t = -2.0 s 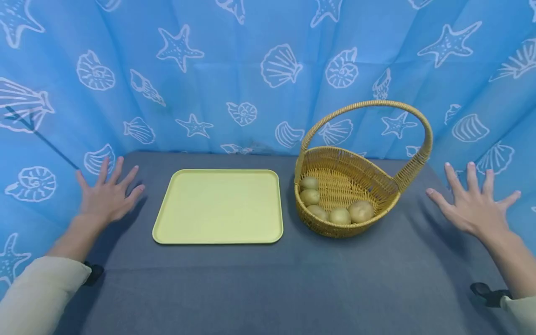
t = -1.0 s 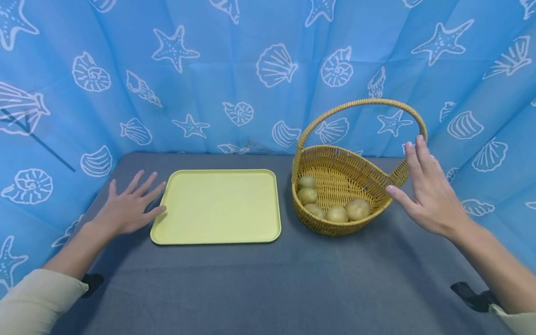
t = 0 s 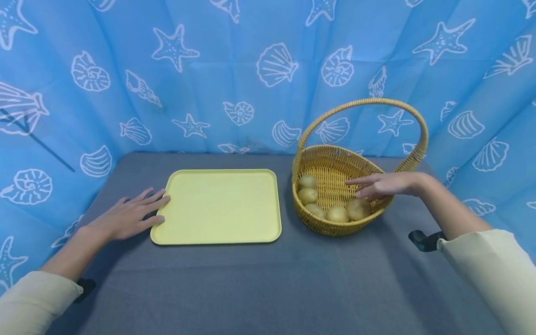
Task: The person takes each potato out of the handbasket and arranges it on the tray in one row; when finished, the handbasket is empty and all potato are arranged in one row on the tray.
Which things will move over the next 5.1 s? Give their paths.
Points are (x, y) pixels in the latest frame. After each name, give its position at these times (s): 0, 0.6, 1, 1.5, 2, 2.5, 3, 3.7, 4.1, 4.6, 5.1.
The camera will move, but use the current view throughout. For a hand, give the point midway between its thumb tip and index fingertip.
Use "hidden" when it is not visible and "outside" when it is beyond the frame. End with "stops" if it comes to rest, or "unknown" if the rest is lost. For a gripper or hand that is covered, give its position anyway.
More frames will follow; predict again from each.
large brown potato: (358, 209) (358, 209) (358, 210) (358, 210) (356, 203) (325, 199) (268, 207) (208, 226) (190, 225) (169, 227) (164, 226)
right hand: (356, 190) (357, 201) (358, 203) (358, 205) (355, 198) (327, 193) (271, 200) (212, 221) (193, 220) (172, 221) (174, 217)

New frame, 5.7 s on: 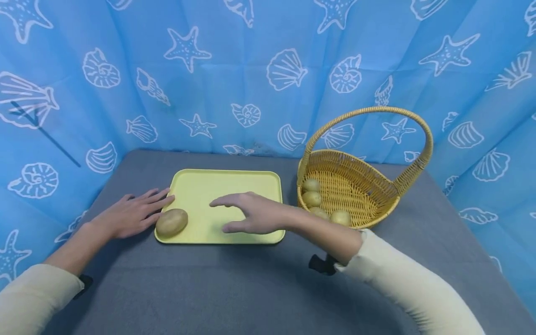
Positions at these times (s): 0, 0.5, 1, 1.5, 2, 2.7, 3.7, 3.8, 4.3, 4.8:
oval yellowish potato: (340, 218) (340, 218) (340, 218) (340, 218) (341, 218) (331, 204) (235, 224) (226, 224) (198, 228) (192, 227)
right hand: (221, 217) (316, 200) (345, 210) (346, 216) (346, 218) (334, 201) (240, 222) (231, 222) (203, 224) (198, 217)

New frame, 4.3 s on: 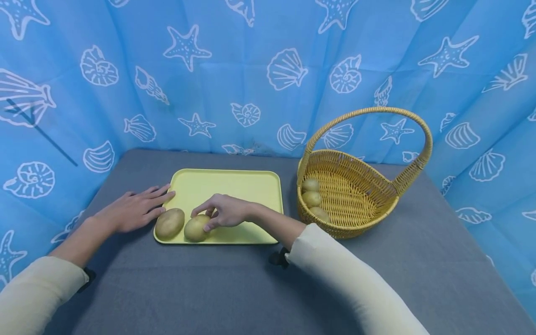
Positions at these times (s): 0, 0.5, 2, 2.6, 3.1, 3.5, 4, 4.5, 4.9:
elongated brown potato: (319, 214) (319, 214) (319, 214) (319, 214) (319, 214) (321, 215) (322, 209) (291, 203) (252, 213)
right hand: (203, 224) (198, 217) (330, 204) (327, 207) (323, 212) (324, 214) (323, 205) (293, 200) (255, 208)

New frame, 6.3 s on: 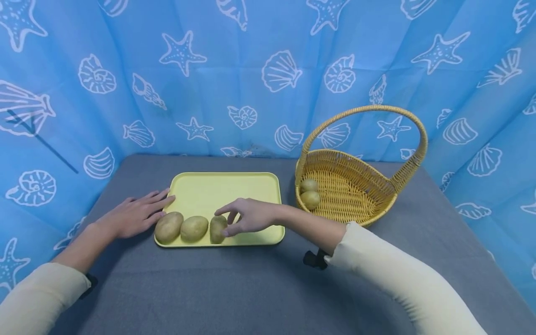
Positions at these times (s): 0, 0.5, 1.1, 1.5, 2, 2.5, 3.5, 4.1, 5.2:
small yellowish potato: (310, 199) (310, 199) (310, 199) (310, 199) (310, 199) (311, 201) (308, 197) (261, 220) (236, 233)
right hand: (224, 226) (276, 222) (322, 192) (319, 193) (314, 197) (314, 197) (312, 194) (265, 218) (244, 230)

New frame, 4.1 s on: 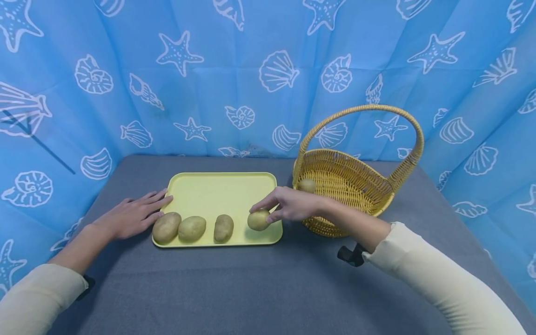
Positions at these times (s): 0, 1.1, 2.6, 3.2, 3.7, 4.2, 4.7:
small yellowish potato: (259, 220) (234, 233) stops
right hand: (263, 218) (242, 230) (321, 188) (326, 176) (316, 178) (317, 181) (313, 184)

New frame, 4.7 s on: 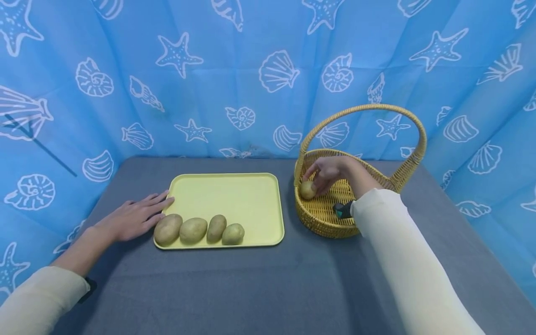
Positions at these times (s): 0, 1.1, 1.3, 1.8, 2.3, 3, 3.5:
small round potato: (307, 189) (292, 206) (277, 214) (258, 232) (252, 233) stops
right hand: (314, 185) (297, 203) (282, 211) (262, 229) (256, 231) (266, 212) (332, 139)

